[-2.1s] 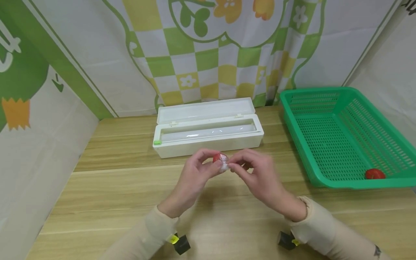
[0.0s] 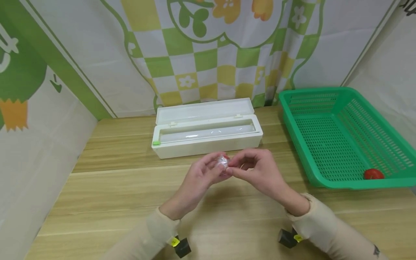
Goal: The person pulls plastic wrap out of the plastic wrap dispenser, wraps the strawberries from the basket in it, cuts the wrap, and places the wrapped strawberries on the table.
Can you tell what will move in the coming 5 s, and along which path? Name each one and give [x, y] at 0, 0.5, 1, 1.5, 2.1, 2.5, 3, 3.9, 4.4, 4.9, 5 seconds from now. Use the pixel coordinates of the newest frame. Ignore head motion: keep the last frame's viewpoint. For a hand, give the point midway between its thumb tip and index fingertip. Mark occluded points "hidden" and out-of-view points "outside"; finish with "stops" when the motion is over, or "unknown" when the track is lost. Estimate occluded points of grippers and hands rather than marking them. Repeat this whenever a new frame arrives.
left hand: [221, 158] [219, 158] [220, 161] [218, 159] [218, 159] [217, 159] [213, 158] [217, 167] [215, 168] stops

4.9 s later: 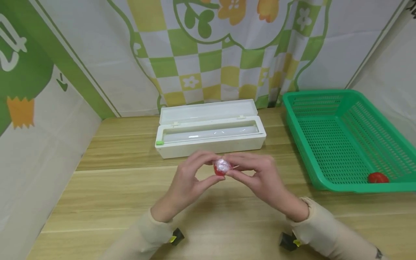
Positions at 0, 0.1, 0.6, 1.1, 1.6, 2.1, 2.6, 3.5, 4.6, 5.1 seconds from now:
plastic-wrapped strawberry: [222, 167] [221, 167] [221, 166] [217, 161] [209, 160] [199, 159] [163, 154] [136, 172] stops
left hand: [217, 169] [217, 168] [216, 167] [211, 163] [205, 160] [194, 159] [160, 154] [134, 168] [127, 164] [128, 148]
right hand: [219, 166] [219, 165] [219, 165] [216, 161] [209, 159] [207, 157] [226, 142] [241, 138] stops

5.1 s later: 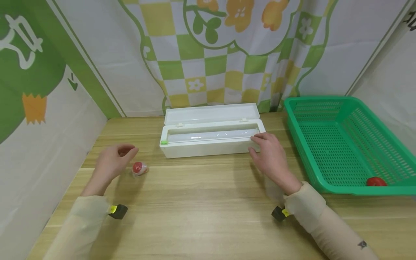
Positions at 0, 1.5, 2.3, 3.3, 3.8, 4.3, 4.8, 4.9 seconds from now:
sheet of clear plastic wrap: hidden hidden [213, 132] [213, 128] [211, 120] [212, 113] [212, 102] [211, 98]
left hand: [134, 147] [177, 135] [175, 135] [169, 124] [165, 111] [160, 96] [155, 76] [154, 69]
right hand: [244, 143] [242, 128] [239, 128] [244, 122] [247, 107] [250, 92] [252, 71] [253, 65]

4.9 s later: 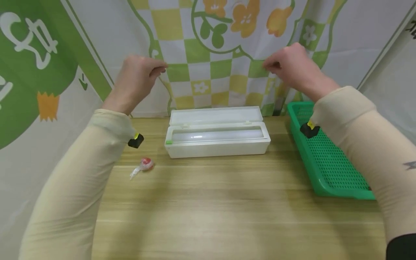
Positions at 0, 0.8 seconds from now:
sheet of clear plastic wrap: [216, 100] [216, 78]
left hand: [162, 71] [152, 24]
right hand: [258, 69] [271, 24]

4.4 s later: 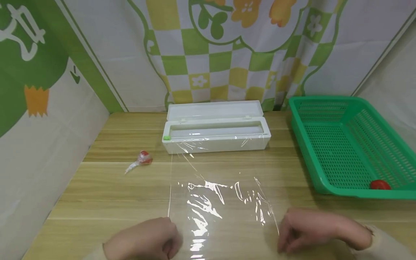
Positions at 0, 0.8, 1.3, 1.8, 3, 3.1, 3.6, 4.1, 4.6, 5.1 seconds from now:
red strawberry: [380, 185] [380, 185] hidden hidden [243, 195] [236, 205] [222, 228] [221, 233] stops
left hand: [157, 253] [159, 250] [159, 247] [160, 249] [160, 247] [160, 247] [160, 247] [160, 252] [159, 249] [166, 246]
right hand: [278, 248] [353, 158] unknown

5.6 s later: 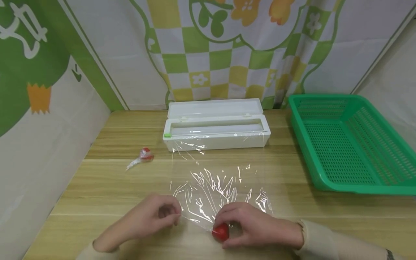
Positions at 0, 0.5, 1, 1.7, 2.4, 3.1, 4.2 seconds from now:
red strawberry: [221, 232] [221, 229] [221, 227] [220, 225] [222, 223] stops
left hand: [175, 218] [174, 210] [165, 207] [198, 219] [218, 226] [218, 224] [217, 221]
right hand: [211, 234] [212, 228] [213, 225] [214, 221] [218, 216] [245, 228] [252, 209]

